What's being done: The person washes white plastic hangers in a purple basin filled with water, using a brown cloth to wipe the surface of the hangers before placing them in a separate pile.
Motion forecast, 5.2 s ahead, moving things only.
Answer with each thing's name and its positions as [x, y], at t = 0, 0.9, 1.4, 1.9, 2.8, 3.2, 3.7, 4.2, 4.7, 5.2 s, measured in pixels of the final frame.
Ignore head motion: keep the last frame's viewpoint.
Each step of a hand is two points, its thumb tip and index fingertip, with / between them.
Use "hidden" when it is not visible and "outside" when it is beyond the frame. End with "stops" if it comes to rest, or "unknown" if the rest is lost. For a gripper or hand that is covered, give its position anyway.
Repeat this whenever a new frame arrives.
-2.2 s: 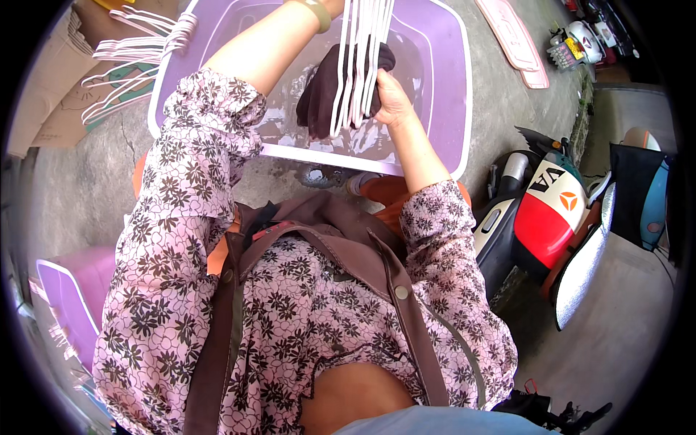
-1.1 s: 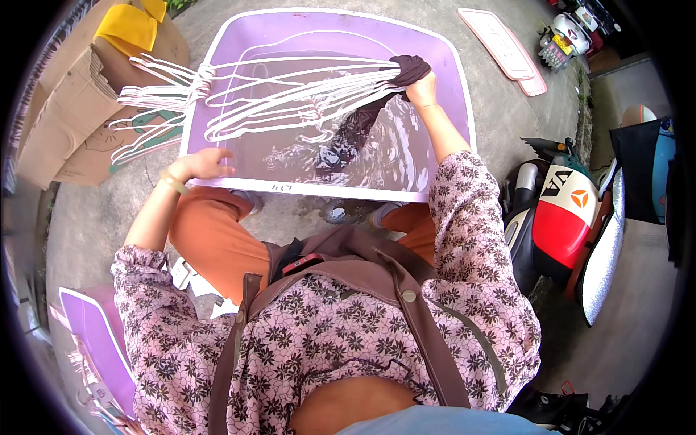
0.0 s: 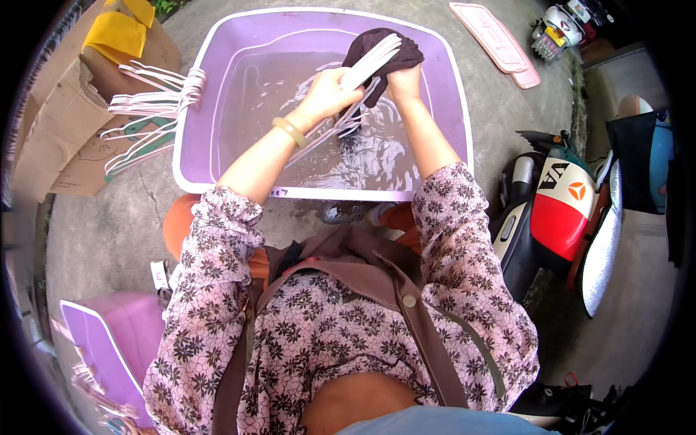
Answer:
bunch of white plastic hangers: [343, 96] [341, 94] [312, 100] [305, 82] [328, 78] [344, 94] [377, 103] [361, 118] [315, 78] [318, 126]
brown cloth: [383, 60] [363, 96] [346, 92] [377, 122] [364, 101] [376, 107] [346, 67] [349, 105] [385, 94] [388, 78]
left hand: [360, 92]/[359, 86] [354, 72]/[341, 85] [328, 58]/[313, 75] [345, 45]/[325, 58] [383, 23]/[354, 37] [388, 60]/[363, 73] [407, 138]/[377, 132] [405, 142]/[370, 134] [302, 76]/[300, 80] [288, 94]/[278, 67]
right hand: [378, 51]/[381, 43] [337, 88]/[343, 81] [338, 82]/[342, 78] [375, 99]/[379, 88] [341, 99]/[341, 95] [347, 99]/[352, 85] [334, 115]/[332, 109] [330, 113]/[329, 109] [373, 89]/[372, 79] [378, 77]/[365, 63]

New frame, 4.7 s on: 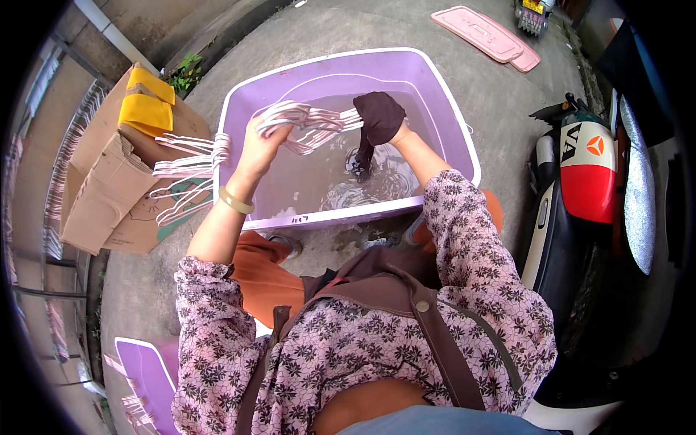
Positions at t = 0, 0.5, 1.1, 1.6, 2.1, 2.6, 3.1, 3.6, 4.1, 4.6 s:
bunch of white plastic hangers: [308, 123] [325, 164] [343, 149] [334, 134] [327, 155] [310, 143] [306, 139] [322, 108] [324, 111] [345, 128]
brown cloth: [377, 120] [373, 104] [368, 108] [371, 118] [347, 102] [359, 129] [351, 132] [365, 102] [350, 111] [346, 127]
left hand: [291, 124]/[291, 127] [291, 142]/[279, 121] [344, 145]/[337, 131] [332, 139]/[325, 122] [328, 141]/[319, 124] [306, 139]/[299, 116] [299, 149]/[300, 131] [319, 120]/[315, 109] [329, 114]/[325, 111] [320, 103]/[306, 62]
right hand: [366, 118]/[362, 110] [365, 106]/[349, 98] [350, 96]/[349, 85] [341, 111]/[353, 97] [321, 101]/[324, 84] [339, 119]/[344, 108] [335, 131]/[340, 118] [367, 76]/[360, 76] [333, 95]/[331, 93] [327, 110]/[329, 116]

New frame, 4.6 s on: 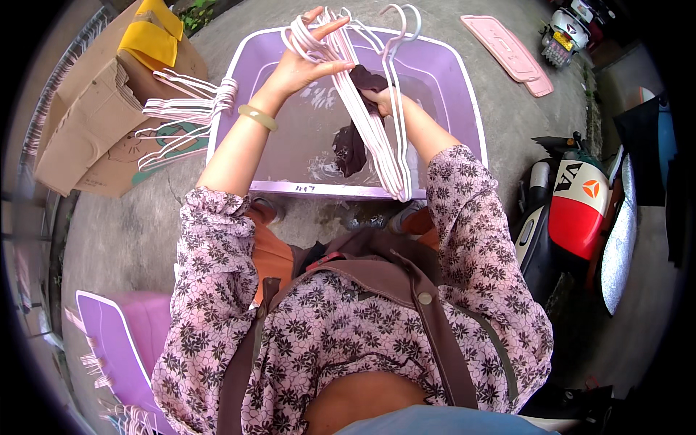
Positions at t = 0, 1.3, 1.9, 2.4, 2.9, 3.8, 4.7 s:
bunch of white plastic hangers: [364, 103] [340, 114] [328, 95] [350, 98] [326, 120] [316, 135] [302, 121]
brown cloth: [362, 103] [370, 78] [380, 121] [421, 129] [434, 134] [367, 166] [362, 149]
left hand: [349, 71]/[347, 25] [352, 41]/[371, 43] [329, 24]/[338, 39] [286, 8]/[290, 15] [336, 77]/[341, 84] [336, 122]/[334, 125] [313, 78]/[316, 82]
right hand: [347, 81]/[346, 87] [332, 83]/[338, 56] [355, 127]/[358, 113] [431, 97]/[426, 103] [428, 108]/[431, 115] [376, 161]/[379, 159] [350, 129]/[342, 137]

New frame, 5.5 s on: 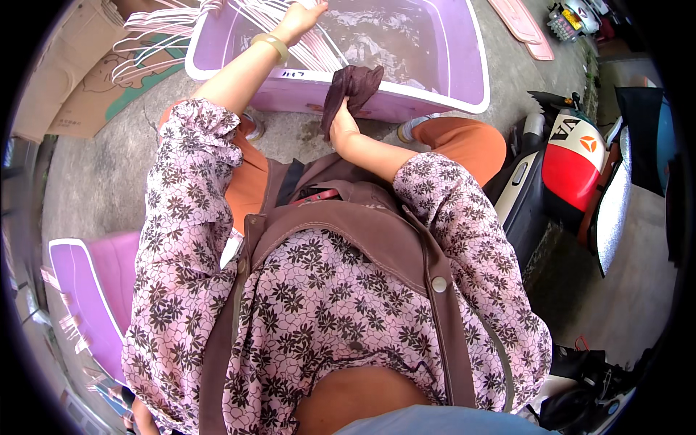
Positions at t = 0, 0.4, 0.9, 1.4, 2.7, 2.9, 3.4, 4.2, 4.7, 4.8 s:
bunch of white plastic hangers: [299, 35] [299, 32] outside outside outside [152, 10] [143, 54] [160, 65] [142, 77] [142, 77]
left hand: [323, 4]/outside [327, 6]/[328, 7] outside outside outside unknown
right hand: [330, 127]/[326, 108] [334, 137]/[332, 121] outside outside outside outside [283, 0]/outside [322, 19]/outside [384, 57]/[389, 48] [379, 64]/[386, 56]

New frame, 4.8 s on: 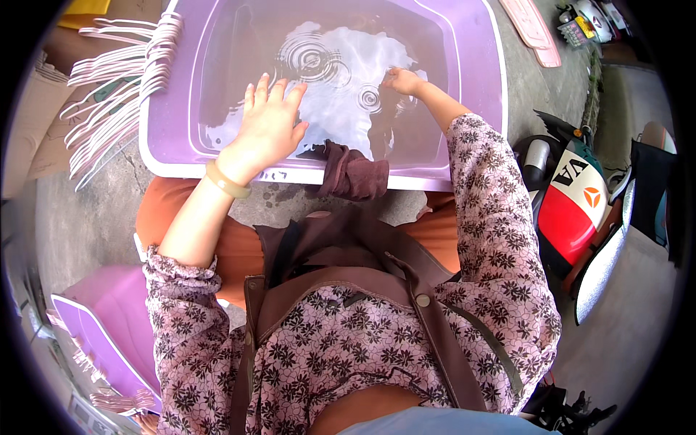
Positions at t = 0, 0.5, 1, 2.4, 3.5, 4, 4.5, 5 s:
small bunch of white hangers: hidden [346, 54] [324, 30] [335, 53] [314, 73] [299, 23] [292, 49] [280, 40]
tangled bunch of white hangers: hidden hidden hidden hidden [377, 49] [401, 14] [379, 12] [384, 31]
left hand: [302, 116]/[305, 79] [289, 119]/[291, 84] [322, 71]/[312, 48] outside/[345, 5] [315, 40]/[321, 45] outside/[304, 2] [277, 1]/outside outside/[295, 1]
right hand: [383, 83]/[390, 70] [349, 72]/[346, 76] [365, 34]/[361, 42] [399, 67]/[396, 75] [355, 49]/[354, 61] outside outside [388, 4]/[386, 22]

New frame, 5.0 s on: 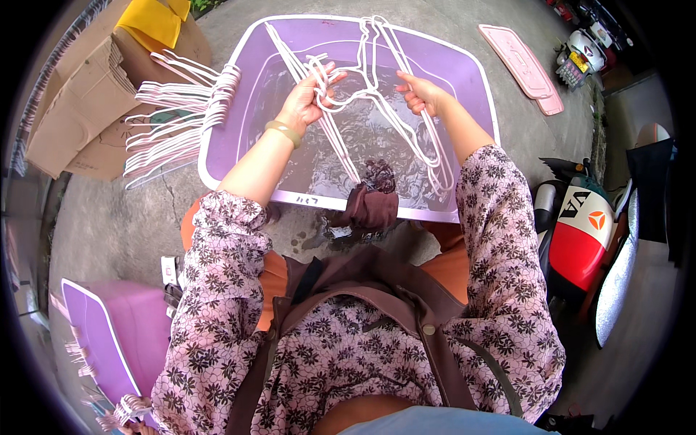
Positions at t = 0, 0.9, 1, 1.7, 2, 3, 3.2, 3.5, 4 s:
small bunch of white hangers: [315, 103] [330, 132] [342, 120] [341, 125] [341, 128] [331, 121] [333, 123] [332, 116] [345, 121]
tangled bunch of white hangers: [397, 98] [411, 84] [417, 93] [370, 115] [363, 112] [358, 130] [356, 127] stops
single white plastic hanger: hidden hidden hidden hidden [389, 141] [401, 141] [422, 131] [458, 133] [438, 157]
left hand: [326, 64]/[327, 71] [320, 96]/[330, 88] [334, 83]/[345, 74] [334, 81]/[352, 81] [340, 90]/[358, 86] [306, 95]/[309, 94] [302, 93]/[306, 91] [315, 81]/[326, 75] [329, 62]/[339, 66]
right hand: [398, 73]/[399, 90] [428, 44]/[415, 53] [417, 53]/[408, 61] [384, 102]/[371, 103] [375, 144]/[373, 109] [430, 146]/[418, 141] [450, 134]/[439, 125] [481, 106]/[473, 96] [410, 119]/[412, 110]

